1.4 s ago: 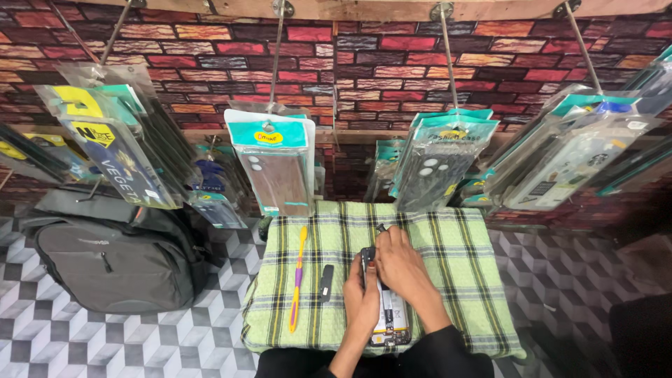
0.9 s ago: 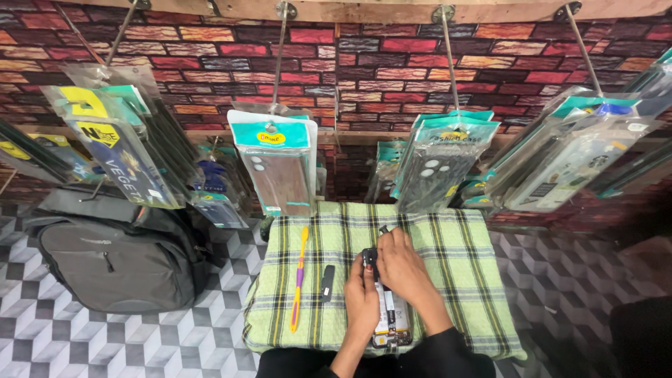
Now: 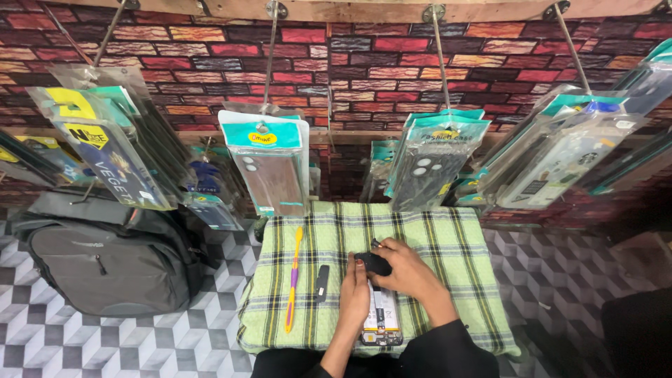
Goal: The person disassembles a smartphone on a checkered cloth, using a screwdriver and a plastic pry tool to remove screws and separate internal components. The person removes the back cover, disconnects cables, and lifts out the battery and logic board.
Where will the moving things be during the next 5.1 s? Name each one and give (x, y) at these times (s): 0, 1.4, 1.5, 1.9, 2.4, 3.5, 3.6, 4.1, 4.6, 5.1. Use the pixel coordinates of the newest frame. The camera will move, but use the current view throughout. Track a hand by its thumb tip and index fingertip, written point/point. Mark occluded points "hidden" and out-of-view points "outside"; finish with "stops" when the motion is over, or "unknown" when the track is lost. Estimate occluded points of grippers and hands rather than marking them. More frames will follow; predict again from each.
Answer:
small precision screwdriver: (377, 245) (380, 237) (382, 237) (389, 241) (391, 241) (382, 243) stops
left hand: (358, 260)/(352, 252) (355, 261)/(353, 253) (355, 260)/(353, 253) (354, 261)/(353, 252) (377, 283)/(354, 249) (365, 274)/(353, 250) stops
right hand: (373, 277)/(375, 250) (374, 274)/(379, 250) (377, 275)/(381, 251) (384, 252)/(374, 246) (385, 251)/(374, 246) (380, 275)/(378, 248) stops

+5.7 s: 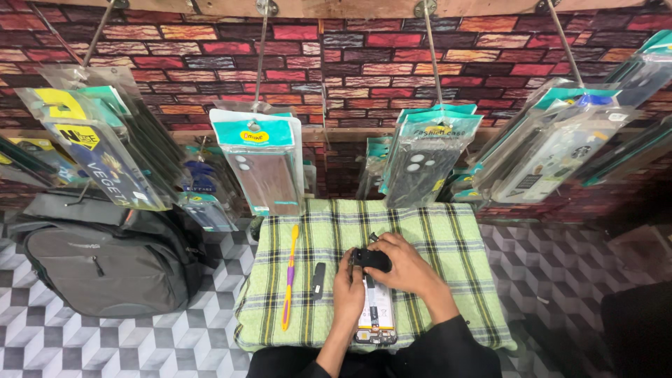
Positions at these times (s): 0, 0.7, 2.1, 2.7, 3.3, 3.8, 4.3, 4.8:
small precision screwdriver: (374, 238) (371, 236) hidden hidden (393, 230) (395, 230) (386, 234) (390, 237)
right hand: (370, 272)/(372, 251) (369, 273)/(368, 241) (378, 280)/(377, 252) (377, 272)/(373, 245) (385, 236)/(406, 214) (385, 236)/(408, 214) (379, 239)/(398, 217) (380, 244)/(399, 226)

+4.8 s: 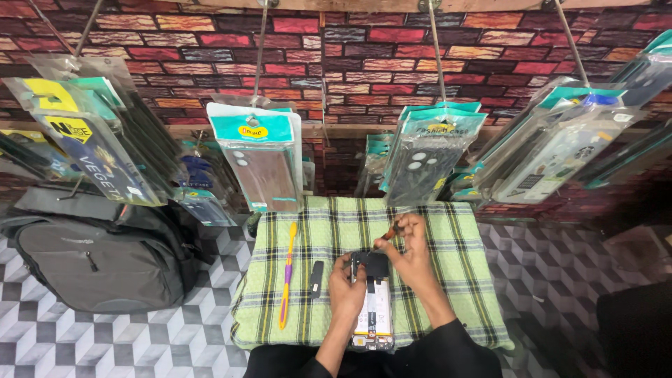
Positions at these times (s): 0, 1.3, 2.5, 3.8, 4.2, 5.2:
small precision screwdriver: (388, 235) (380, 236) (394, 231) (392, 246) (394, 254) (394, 245)
right hand: (378, 242)/(397, 224) (379, 242)/(390, 223) (391, 235)/(383, 224) (373, 254)/(376, 255) (378, 256)/(375, 253) (380, 254)/(377, 254)

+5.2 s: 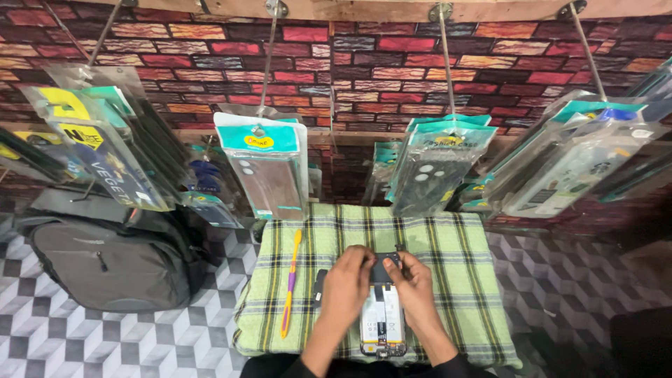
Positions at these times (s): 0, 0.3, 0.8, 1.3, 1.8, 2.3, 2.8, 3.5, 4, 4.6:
opened smartphone: (382, 306) (380, 312) (385, 313) (385, 308) (385, 307) (429, 292) (426, 292) (435, 290) (432, 289) (428, 289)
black plastic motherboard cover: (382, 268) (376, 273) (382, 274) (385, 268) (384, 267) (431, 252) (428, 254) (439, 252) (435, 251) (431, 250)
small precision screwdriver: (400, 254) (396, 260) (400, 261) (404, 254) (406, 254) (448, 242) (447, 244) (459, 243) (457, 242) (453, 241)
left hand: (368, 263)/(368, 256) (361, 269)/(362, 260) (367, 264)/(364, 259) (369, 259)/(368, 256) (359, 255)/(360, 251) (350, 269)/(363, 246) (366, 272)/(367, 269) (354, 304)/(360, 303) (328, 270)/(331, 265) (308, 257)/(316, 254)
right hand: (386, 262)/(382, 263) (378, 264)/(378, 267) (383, 265)/(383, 269) (386, 260)/(386, 265) (390, 259)/(391, 266) (445, 244)/(441, 244) (443, 246)/(438, 246) (453, 243)/(449, 242) (452, 243)/(445, 245) (447, 243)/(442, 245)

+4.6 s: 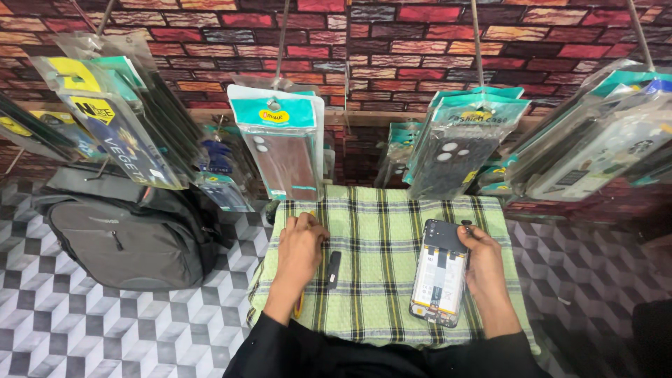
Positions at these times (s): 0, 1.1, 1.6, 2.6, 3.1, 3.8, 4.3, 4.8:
opened smartphone: (440, 274) (393, 292) (395, 292) (392, 297) stops
black plastic motherboard cover: (444, 235) (384, 253) (385, 252) (404, 231) (406, 230) (412, 234) (405, 236) (401, 235)
small precision screwdriver: (467, 226) (403, 233) (398, 231) (416, 232) (422, 237) (428, 229) (417, 251) (412, 247)
left hand: (320, 240)/(328, 237) (387, 272)/(378, 246) (382, 275)/(370, 249) (375, 278)/(367, 256) (372, 281)/(364, 272) (371, 272)/(359, 270) (375, 246)/(377, 231) (375, 242)/(378, 232)
right hand: (461, 229)/(456, 230) (381, 268)/(387, 240) (384, 264)/(392, 244) (409, 239)/(403, 233) (418, 240)/(413, 231) (423, 243)/(416, 232) (415, 236)/(409, 236) (411, 238)/(404, 233)

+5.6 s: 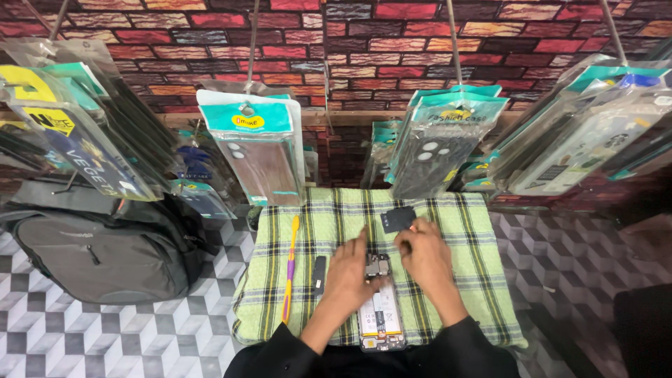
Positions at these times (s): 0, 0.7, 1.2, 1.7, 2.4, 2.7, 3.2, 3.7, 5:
opened smartphone: (379, 303) (379, 303) (379, 303) (379, 303) (379, 303) (379, 303) (380, 301) (382, 293) (449, 250)
small precision screwdriver: (404, 248) (395, 239) hidden hidden (381, 238) (397, 243) (392, 244) hidden hidden
left hand: (388, 282)/(364, 225) (321, 233)/(327, 217) (368, 254)/(375, 243) (373, 264)/(377, 257) (329, 250)/(337, 242) (314, 237)/(316, 231) (307, 249)/(321, 237) (315, 226)/(319, 217) (370, 253)/(373, 246)
right hand: (405, 247)/(399, 243) (400, 261)/(395, 256) (397, 263)/(395, 247) (395, 258)/(393, 243) (376, 258)/(368, 247) (392, 248)/(387, 240) (375, 277)/(384, 246) (378, 273)/(385, 233) (454, 225)/(445, 228)

